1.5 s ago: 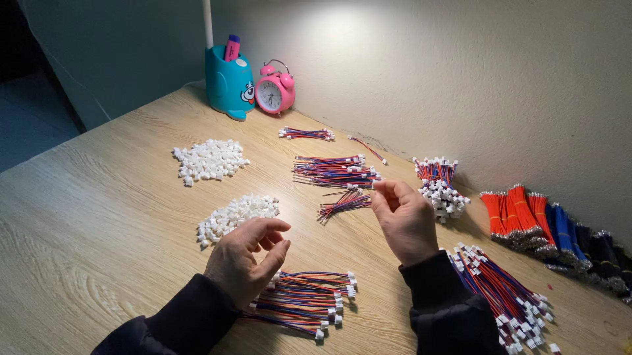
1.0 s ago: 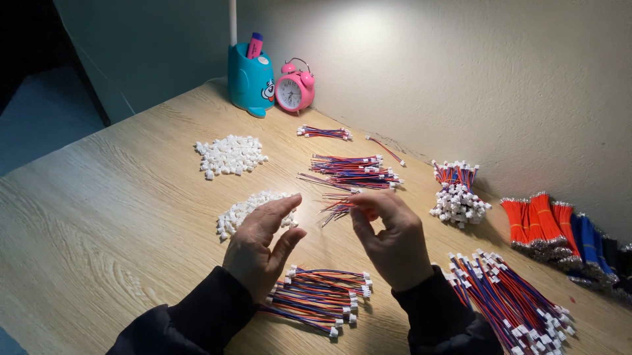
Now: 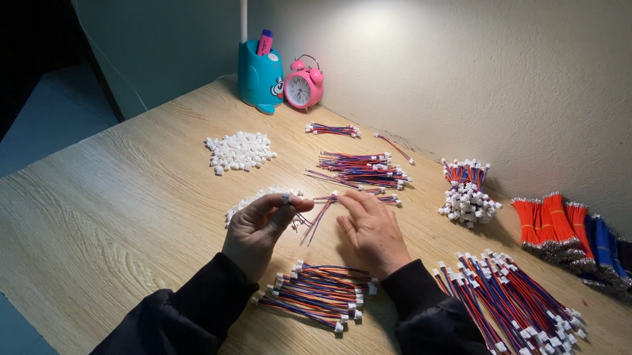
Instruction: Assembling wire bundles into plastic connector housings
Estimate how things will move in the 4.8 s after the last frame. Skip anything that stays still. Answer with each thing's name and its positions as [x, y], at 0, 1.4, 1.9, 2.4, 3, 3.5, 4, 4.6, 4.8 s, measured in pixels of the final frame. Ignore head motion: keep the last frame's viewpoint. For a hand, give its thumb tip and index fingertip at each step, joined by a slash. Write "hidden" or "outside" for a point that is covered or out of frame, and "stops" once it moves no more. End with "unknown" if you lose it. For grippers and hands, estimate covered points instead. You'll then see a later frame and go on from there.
red and blue wire bundle: [299, 215] [319, 226] [311, 224] [311, 226] [315, 232] [321, 231] [318, 228] [312, 231] [312, 228]
red and blue wire bundle: [320, 216] [341, 201] stops
left hand: [293, 205]/[303, 203] [299, 227]/[300, 231] [298, 219]/[300, 224] [303, 226]/[303, 230] [295, 217]/[299, 217] [305, 217]/[299, 220] [301, 228]/[300, 224] [306, 229]/[305, 229] [304, 228]/[303, 228]
right hand: [338, 219]/[338, 198] [336, 209]/[336, 198] [323, 231]/[323, 235] [317, 231]/[316, 223] [322, 235]/[321, 238] [328, 236]/[327, 237] [326, 233]/[324, 234] [317, 237]/[315, 238] [317, 230]/[318, 232]

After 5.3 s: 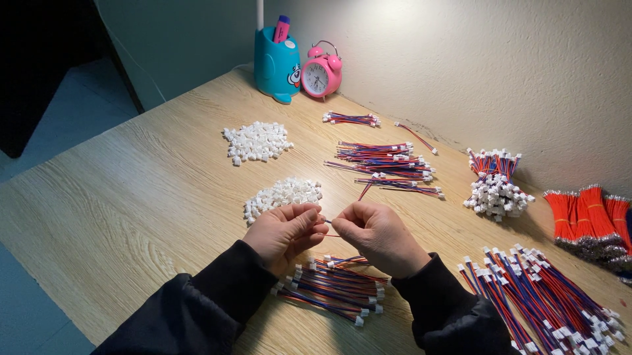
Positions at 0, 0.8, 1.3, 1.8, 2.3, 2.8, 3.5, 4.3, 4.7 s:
left hand: [315, 211]/[318, 211] [319, 217]/[323, 214] [319, 216]/[322, 212] [321, 215]/[326, 221] [322, 217]/[327, 223] [323, 217]/[326, 224] [319, 210]/[321, 215] [311, 206]/[311, 203] [313, 208]/[313, 205]
right hand: [337, 223]/[338, 226] [336, 225]/[337, 229] [338, 227]/[337, 230] [338, 227]/[336, 229] [336, 222]/[335, 225] [332, 223]/[332, 226] [331, 216]/[328, 218] [326, 222]/[330, 225] [330, 221]/[334, 225]

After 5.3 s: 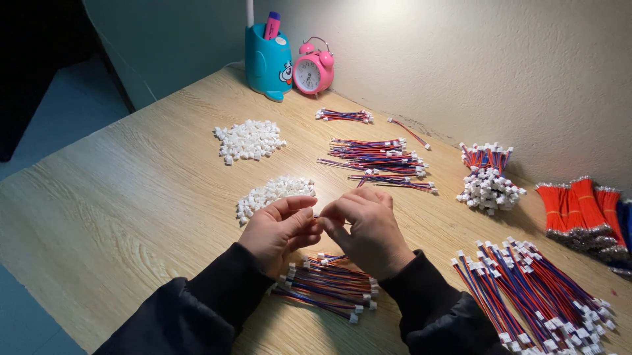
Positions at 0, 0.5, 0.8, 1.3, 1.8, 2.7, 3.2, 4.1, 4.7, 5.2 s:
red and blue wire bundle: [319, 218] [361, 254] [361, 254] [361, 254] [361, 254] hidden hidden hidden hidden hidden
red and blue wire bundle: [360, 183] [360, 183] [360, 183] [351, 186] [407, 125] [281, 177] [305, 188] [320, 217] [322, 226] [313, 216]
left hand: [310, 208]/[313, 202] [331, 232]/[324, 247] [329, 231]/[329, 238] [330, 232]/[330, 239] [327, 227]/[329, 219] [320, 212]/[325, 211] [321, 208]/[314, 219] [320, 213]/[323, 217] [315, 217]/[315, 219] [315, 210]/[316, 214]
right hand: [323, 219]/[325, 220] [380, 189]/[370, 176] [375, 180]/[373, 170] [354, 185]/[358, 187] [391, 144]/[384, 150] [330, 202]/[319, 200] [335, 209]/[334, 202] [341, 204]/[341, 196] [341, 206]/[334, 203] [337, 217]/[336, 221]

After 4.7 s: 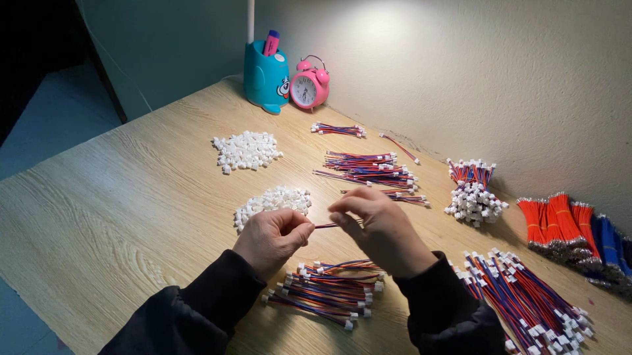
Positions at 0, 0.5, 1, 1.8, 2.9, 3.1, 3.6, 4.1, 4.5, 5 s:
left hand: [309, 225]/[309, 228] [309, 218]/[309, 223] [309, 217]/[310, 224] [310, 222]/[311, 225] [303, 220]/[306, 216] [303, 217]/[304, 220] [307, 223]/[306, 218] [316, 221]/[316, 222] [314, 220]/[314, 221] [305, 211]/[313, 211]
right hand: [334, 215]/[328, 212] [330, 225]/[328, 230] [327, 223]/[325, 223] [323, 224]/[324, 227] [332, 225]/[332, 230] [332, 227]/[332, 231] [334, 225]/[332, 228] stops

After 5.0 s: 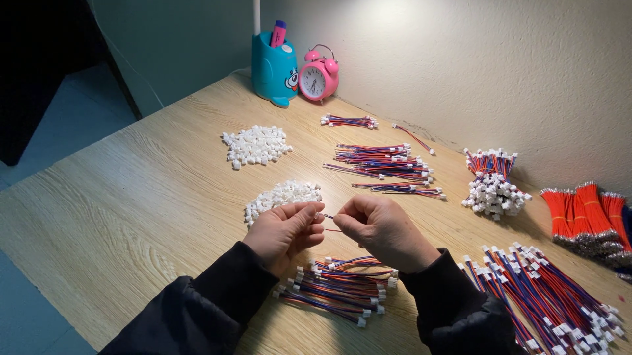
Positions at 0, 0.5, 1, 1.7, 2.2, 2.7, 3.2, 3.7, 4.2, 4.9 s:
red and blue wire bundle: [332, 218] [330, 220] [330, 223] [330, 221] [329, 224] [328, 224] [328, 218] [330, 218] [328, 220] [361, 249]
left hand: [315, 206]/[323, 206] [317, 214]/[325, 209] [321, 217]/[327, 212] [319, 218]/[323, 211] [321, 221]/[325, 216] [323, 219]/[325, 215] [317, 213]/[318, 206] [318, 216]/[319, 206] [320, 218]/[320, 207] [330, 237]/[337, 240]
right hand: [340, 220]/[339, 222] [340, 221]/[338, 224] [339, 222]/[340, 227] [340, 223]/[339, 227] [338, 223]/[337, 225] [336, 219]/[333, 223] [330, 223]/[329, 223] [336, 223]/[340, 226] [335, 223]/[339, 226] [418, 187]/[414, 185]

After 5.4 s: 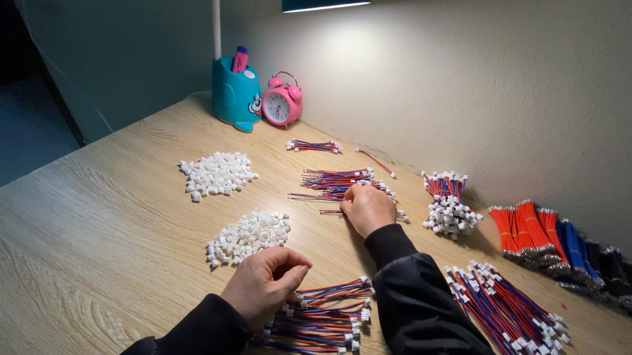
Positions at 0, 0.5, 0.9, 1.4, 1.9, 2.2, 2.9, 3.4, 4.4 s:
red and blue wire bundle: hidden [323, 192] [305, 209] [303, 253] [318, 238] [298, 257] [296, 250] [293, 244] [312, 234]
left hand: [306, 269]/[310, 271] [300, 260]/[305, 257] [292, 251]/[287, 223] [296, 260]/[298, 256] [286, 246]/[288, 250] [295, 253]/[297, 257] [286, 249]/[287, 254] [283, 241]/[287, 248] [281, 232]/[285, 224]
right hand: [343, 202]/[347, 202] [346, 204]/[346, 203] [336, 223]/[333, 212] [313, 253]/[309, 230] [351, 232]/[347, 211] [304, 254]/[302, 256] [306, 250]/[304, 256] [301, 241]/[299, 250] [319, 240]/[316, 241]

